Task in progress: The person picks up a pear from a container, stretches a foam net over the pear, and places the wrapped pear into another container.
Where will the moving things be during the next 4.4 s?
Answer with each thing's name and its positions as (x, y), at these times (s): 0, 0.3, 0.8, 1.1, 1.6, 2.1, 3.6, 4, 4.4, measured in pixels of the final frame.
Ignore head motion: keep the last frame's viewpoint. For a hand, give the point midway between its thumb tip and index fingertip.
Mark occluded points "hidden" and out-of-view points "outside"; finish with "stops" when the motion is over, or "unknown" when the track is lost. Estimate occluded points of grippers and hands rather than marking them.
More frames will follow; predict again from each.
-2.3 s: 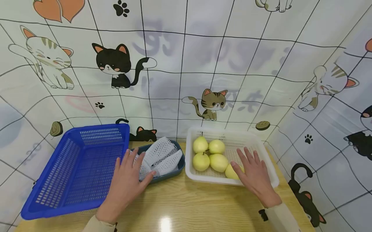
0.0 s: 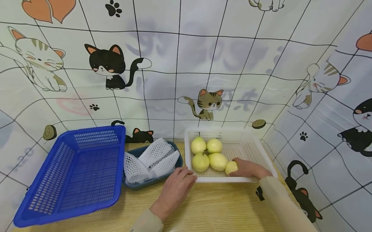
yellow-green pear: (233, 169) (233, 168) (235, 167) (236, 164) (236, 159) (231, 159) (170, 207) stops
right hand: (233, 170) (233, 172) (236, 169) (238, 166) (238, 157) (232, 158) (173, 206) (170, 210) (170, 212)

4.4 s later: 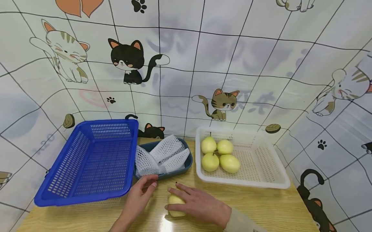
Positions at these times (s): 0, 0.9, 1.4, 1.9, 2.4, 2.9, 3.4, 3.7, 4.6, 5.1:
left hand: (158, 181) (162, 184) (169, 190) (175, 200) (175, 201) (167, 176) (175, 162) (173, 163) (169, 162) (176, 168)
right hand: (178, 209) (181, 212) (191, 199) (185, 204) (186, 206) (196, 200) (205, 197) (208, 197) (202, 189) (186, 178)

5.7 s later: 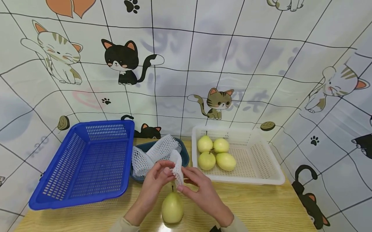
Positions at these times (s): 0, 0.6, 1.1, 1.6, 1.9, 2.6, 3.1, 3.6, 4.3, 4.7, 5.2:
white foam net sleeve: (177, 167) (182, 172) (183, 178) (184, 179) (181, 178) (175, 182) (175, 178) (172, 177) (173, 182) (172, 187) (172, 194)
left hand: (174, 166) (182, 173) (178, 174) (174, 170) (171, 168) (168, 183) (168, 188) (167, 188) (165, 191) (165, 199) (168, 211)
right hand: (182, 177) (188, 172) (195, 170) (199, 169) (198, 167) (188, 189) (186, 189) (182, 188) (185, 193) (185, 198) (181, 211)

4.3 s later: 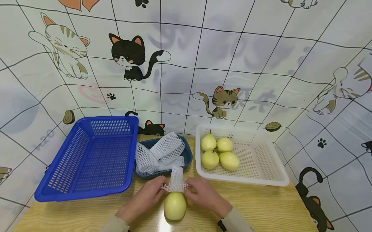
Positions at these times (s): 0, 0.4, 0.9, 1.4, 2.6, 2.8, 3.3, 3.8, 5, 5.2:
yellow-green pear: (175, 206) (175, 206) (174, 211) (173, 211) (177, 201) (178, 198) (178, 197) (177, 185) (182, 181) (183, 181)
white foam net sleeve: (176, 180) (175, 185) (175, 192) (174, 193) (179, 187) (181, 186) (180, 186) (180, 179) (183, 178) (184, 178)
left hand: (169, 188) (168, 196) (171, 209) (175, 207) (179, 203) (180, 200) (181, 198) (179, 188) (182, 189) (183, 189)
right hand: (188, 191) (188, 196) (184, 210) (182, 209) (190, 201) (192, 197) (191, 194) (189, 197) (191, 174) (189, 176)

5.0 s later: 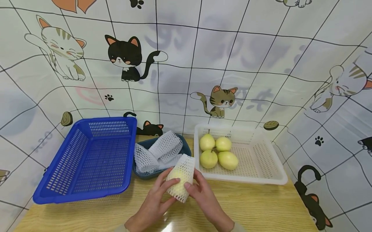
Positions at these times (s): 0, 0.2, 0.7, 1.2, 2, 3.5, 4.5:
yellow-green pear: (180, 181) (180, 181) (186, 179) (186, 178) (188, 174) (178, 172) (175, 168)
white foam net sleeve: (181, 178) (182, 178) (187, 175) (188, 174) (188, 172) (178, 170) (175, 168)
left hand: (181, 189) (181, 189) (176, 184) (176, 180) (177, 191) (173, 169) (174, 165)
right hand: (189, 174) (188, 175) (195, 172) (194, 173) (197, 170) (191, 170) (188, 185)

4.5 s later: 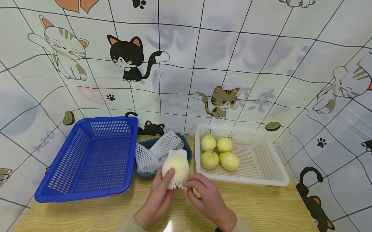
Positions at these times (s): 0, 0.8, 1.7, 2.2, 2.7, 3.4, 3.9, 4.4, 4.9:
yellow-green pear: (176, 169) (181, 169) (190, 169) (192, 166) (193, 166) (193, 167) (188, 169) (183, 167) (179, 166)
white foam net sleeve: (176, 169) (181, 169) (190, 168) (192, 166) (193, 166) (193, 168) (188, 169) (183, 167) (179, 167)
left hand: (175, 165) (179, 166) (179, 169) (184, 175) (186, 179) (183, 171) (182, 167) (175, 165) (173, 162)
right hand: (188, 186) (194, 163) (199, 161) (199, 161) (198, 161) (198, 161) (202, 156) (193, 167) (191, 174)

